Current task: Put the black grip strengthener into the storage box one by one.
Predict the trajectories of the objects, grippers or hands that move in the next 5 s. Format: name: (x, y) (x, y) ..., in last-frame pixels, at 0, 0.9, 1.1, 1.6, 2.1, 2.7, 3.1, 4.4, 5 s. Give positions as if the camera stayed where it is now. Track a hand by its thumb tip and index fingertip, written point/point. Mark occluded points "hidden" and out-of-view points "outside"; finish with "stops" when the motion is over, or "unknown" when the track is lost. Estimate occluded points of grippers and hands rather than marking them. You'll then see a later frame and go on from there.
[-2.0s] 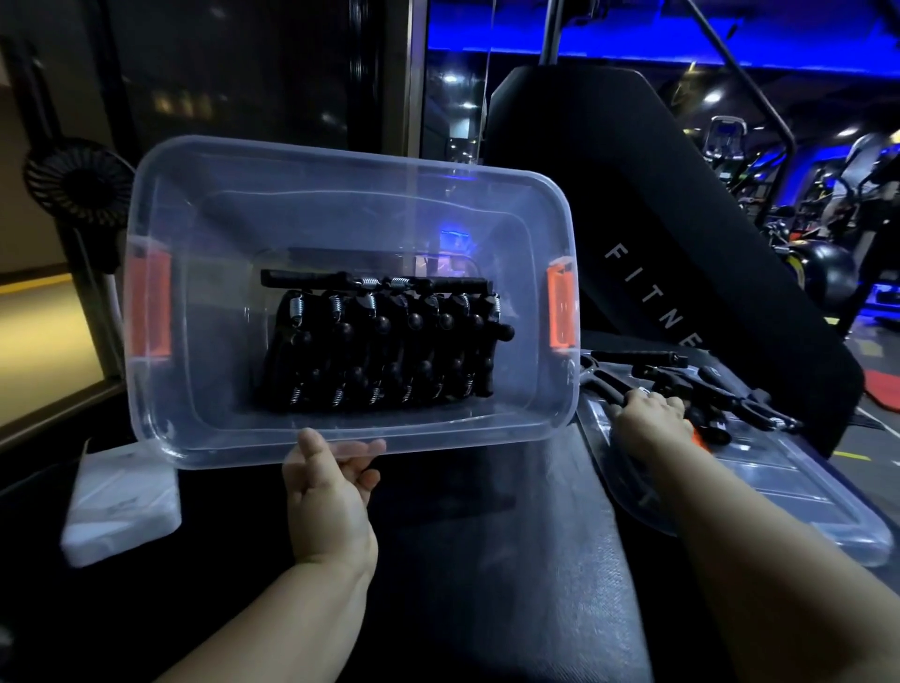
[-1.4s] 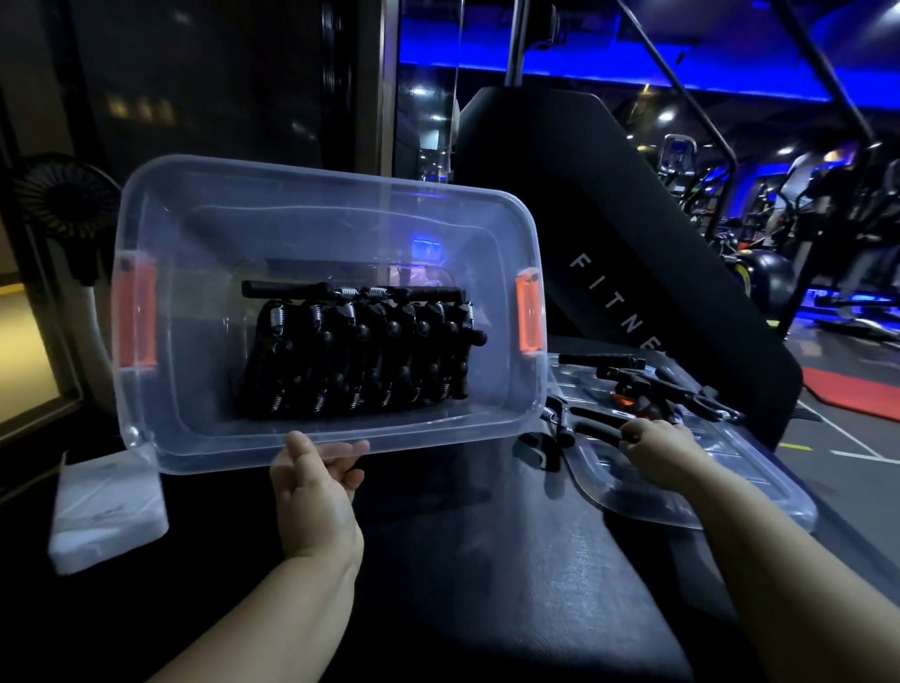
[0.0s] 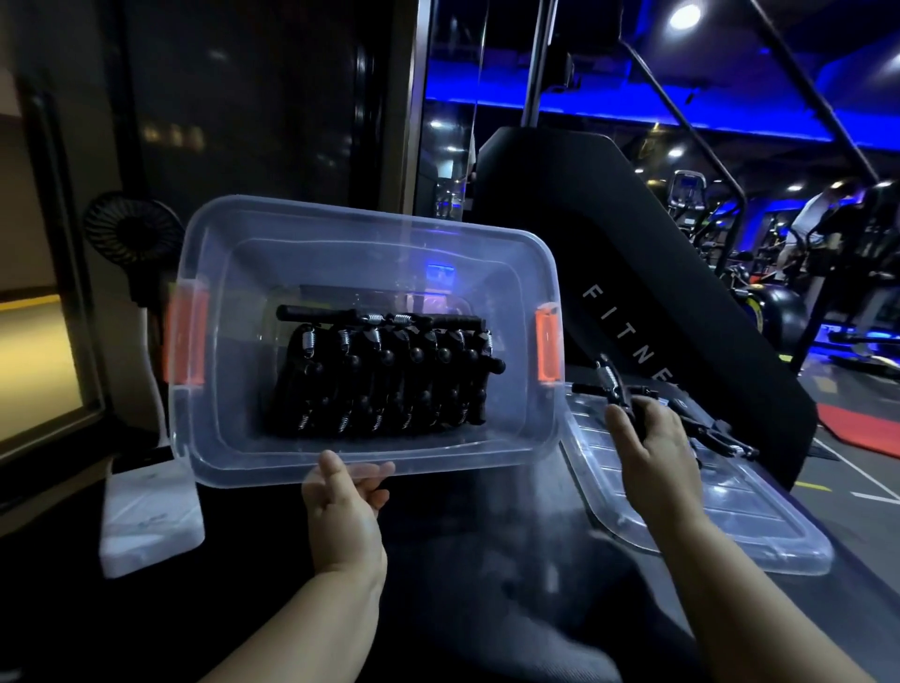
clear plastic box lid: (689, 476) (689, 476) (689, 476) (689, 476) (689, 476) (689, 476) (688, 473) (706, 538) (701, 540)
black grip strengthener: (620, 396) (430, 304) (430, 309) (425, 310) (423, 308) (434, 309) stops
black grip strengthener: (714, 435) (714, 435) (714, 435) (714, 435) (714, 435) (714, 435) (714, 435) (714, 435) (723, 463)
right hand: (609, 409)/(618, 412) (410, 317)/(435, 300) (409, 315)/(436, 304) (412, 307)/(421, 309) (413, 313)/(427, 284) (608, 426)/(610, 417) (625, 485)/(643, 505) (601, 535)/(642, 565) (731, 467)/(761, 477)

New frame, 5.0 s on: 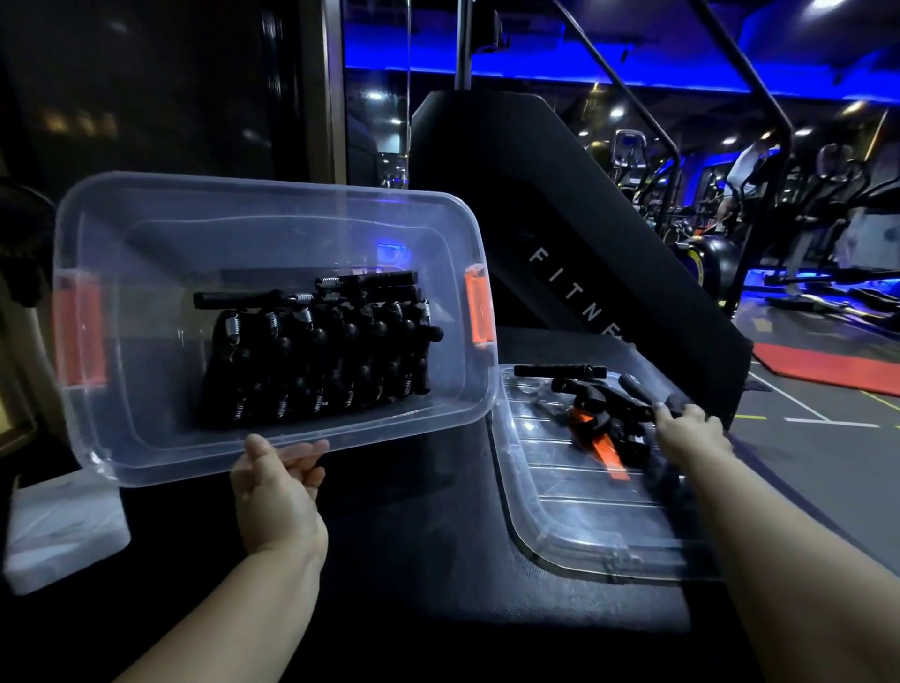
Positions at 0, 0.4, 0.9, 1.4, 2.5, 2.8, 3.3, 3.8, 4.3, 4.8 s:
clear storage box with orange latches: (281, 327) (281, 327) (280, 327) (277, 326) (283, 326) (284, 325) (289, 325) (287, 323) (290, 325) (300, 321)
black grip strengthener: (655, 403) (654, 401) (658, 405) (644, 411) (564, 432) (552, 431) (548, 432) (535, 365) (337, 302) (245, 263)
left hand: (244, 435)/(275, 439) (244, 438)/(284, 445) (246, 437)/(277, 442) (246, 437)/(276, 441) (248, 437)/(276, 441) (248, 437)/(279, 442) (249, 435)/(280, 439) (249, 438)/(280, 441) (251, 449)/(293, 445) (248, 447)/(297, 444)
right hand: (661, 405)/(689, 411) (666, 401)/(687, 411) (647, 400)/(693, 424) (613, 409)/(662, 411) (579, 435)/(584, 408) (577, 445)/(575, 419) (568, 433)/(579, 424) (562, 379)/(578, 355) (368, 318)/(370, 293) (263, 265)/(267, 250)

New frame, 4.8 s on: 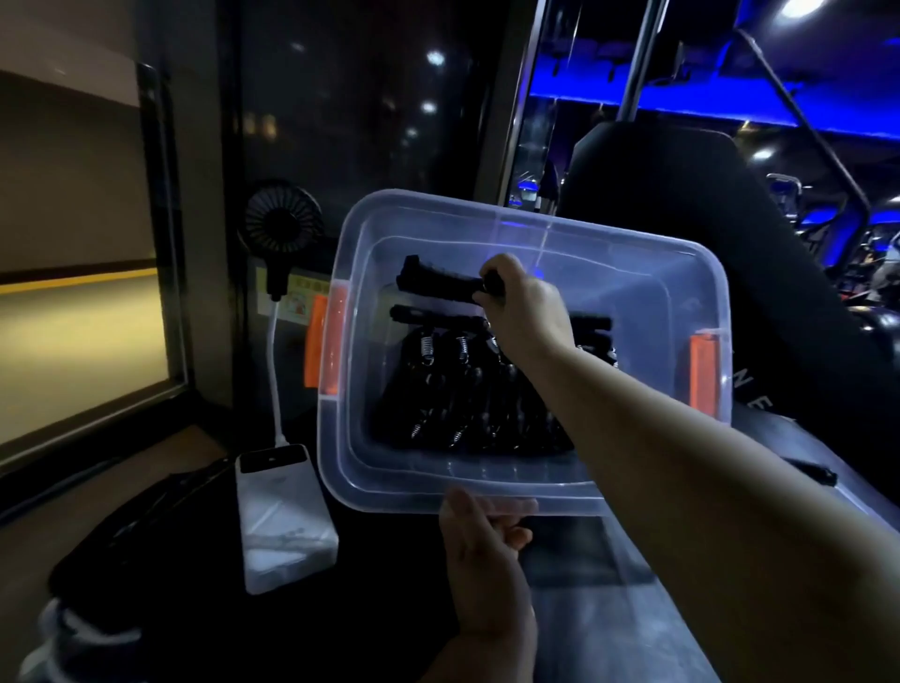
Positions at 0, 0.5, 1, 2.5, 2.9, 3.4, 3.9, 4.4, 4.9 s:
black grip strengthener: (461, 286) (444, 305) stops
black grip strengthener: hidden hidden hidden (821, 539) (817, 531) (810, 528) (829, 563) (813, 557) (830, 587)
left hand: (452, 485)/(492, 490) (464, 490)/(499, 495) (454, 485)/(490, 479) (487, 470)/(482, 492) (500, 476)/(449, 493) (499, 475)/(451, 492) (504, 477)/(455, 491) stops
right hand: (480, 292)/(485, 277) (469, 297)/(467, 295) (470, 304)/(480, 278) (816, 502)/(831, 520) (791, 519)/(823, 503) (825, 547)/(828, 516) (875, 555)/(847, 557) (799, 567)/(820, 522) (817, 619)/(807, 553)

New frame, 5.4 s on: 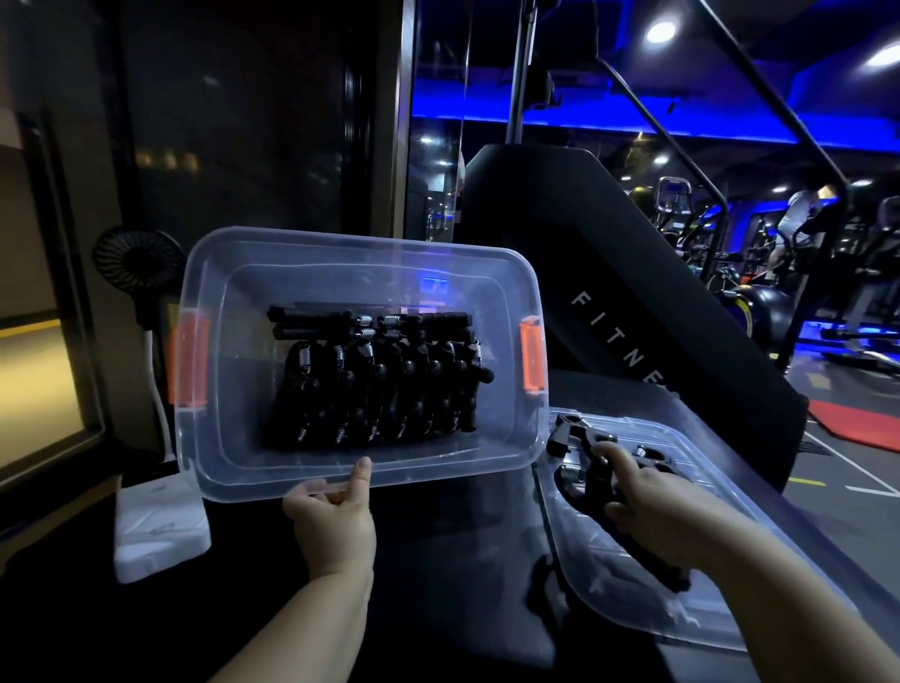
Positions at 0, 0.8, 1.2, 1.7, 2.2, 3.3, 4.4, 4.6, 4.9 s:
black grip strengthener: (619, 510) (595, 498) (582, 467) (490, 373) (429, 315) (413, 312) (427, 309) stops
right hand: (602, 499)/(591, 440) (571, 458)/(586, 454) (564, 433)/(567, 417) (469, 372)/(468, 349) (418, 323)/(411, 305) (400, 307)/(396, 299) (540, 378)/(538, 376) (590, 417)/(593, 416) (609, 458)/(634, 459)

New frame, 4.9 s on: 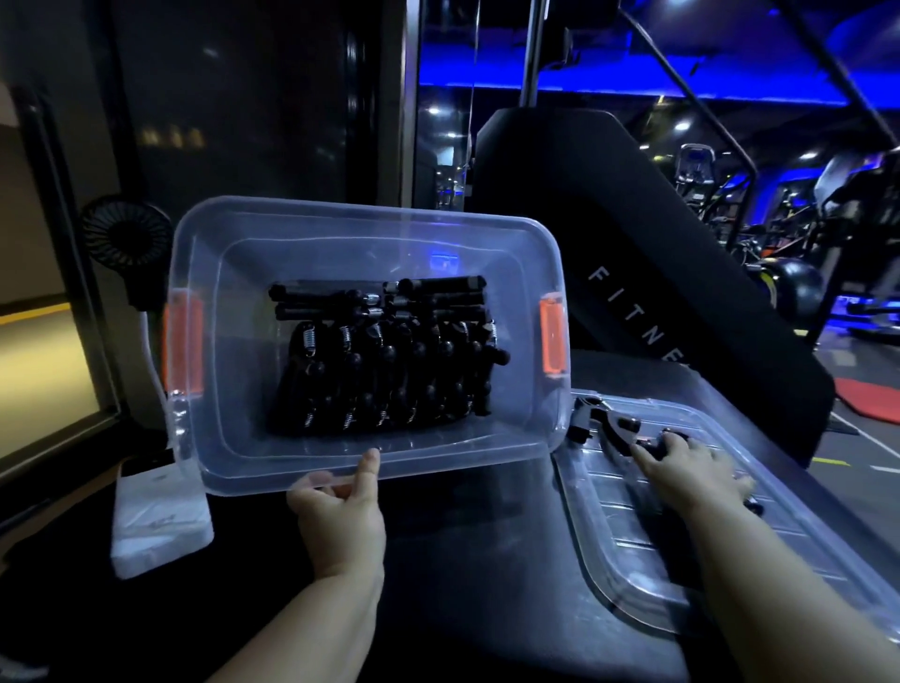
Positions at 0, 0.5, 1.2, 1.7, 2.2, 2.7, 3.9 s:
black grip strengthener: (696, 468) (678, 465) (677, 465) (667, 471) (690, 482) (672, 473) (351, 301)
right hand: (634, 443)/(661, 444) (646, 464)/(658, 455) (611, 468)/(664, 454) (617, 409)/(668, 388) (673, 433)/(690, 440) (685, 442)/(689, 443) (396, 315)/(399, 293)

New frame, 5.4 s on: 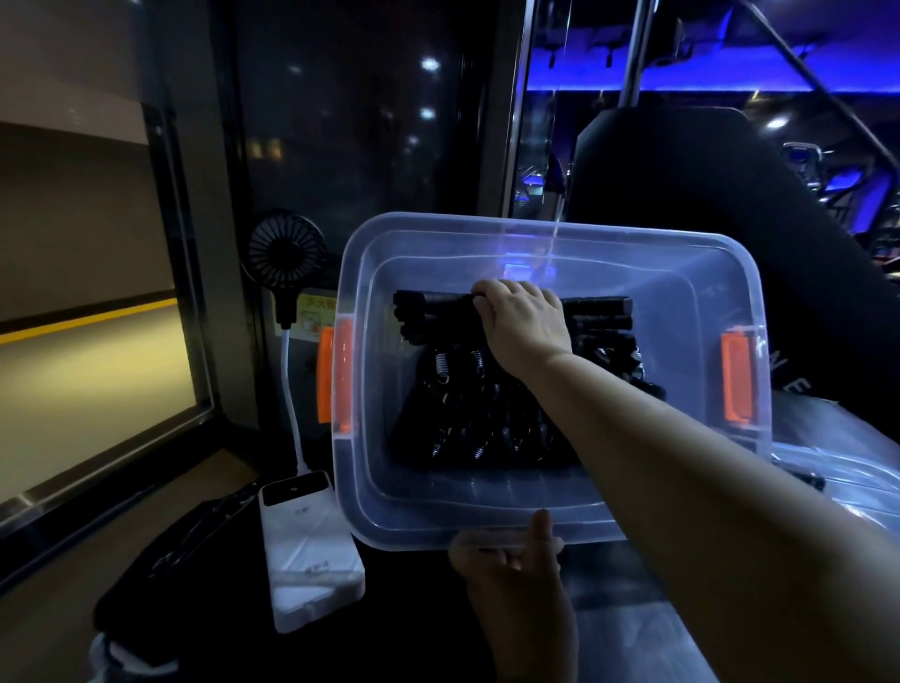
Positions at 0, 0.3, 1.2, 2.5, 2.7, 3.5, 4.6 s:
clear storage box with orange latches: (548, 380) (549, 381) (547, 383) (526, 380) (524, 380) (521, 382) (529, 381)
black grip strengthener: (457, 304) (458, 303) (469, 301) (476, 304) stops
black grip strengthener: (797, 475) (797, 475) (797, 475) (773, 477) (771, 481) (842, 555) (889, 554)
left hand: (542, 512)/(506, 527) (541, 514)/(504, 527) (537, 508)/(498, 523) (521, 499)/(483, 510) (522, 498)/(484, 510) (524, 500)/(484, 512) (526, 500)/(495, 525)
right hand: (479, 295)/(475, 290) (474, 302)/(474, 287) (508, 312)/(503, 292) (773, 480)/(766, 469) (805, 515)/(772, 481) (831, 546)/(839, 560) (896, 537)/outside

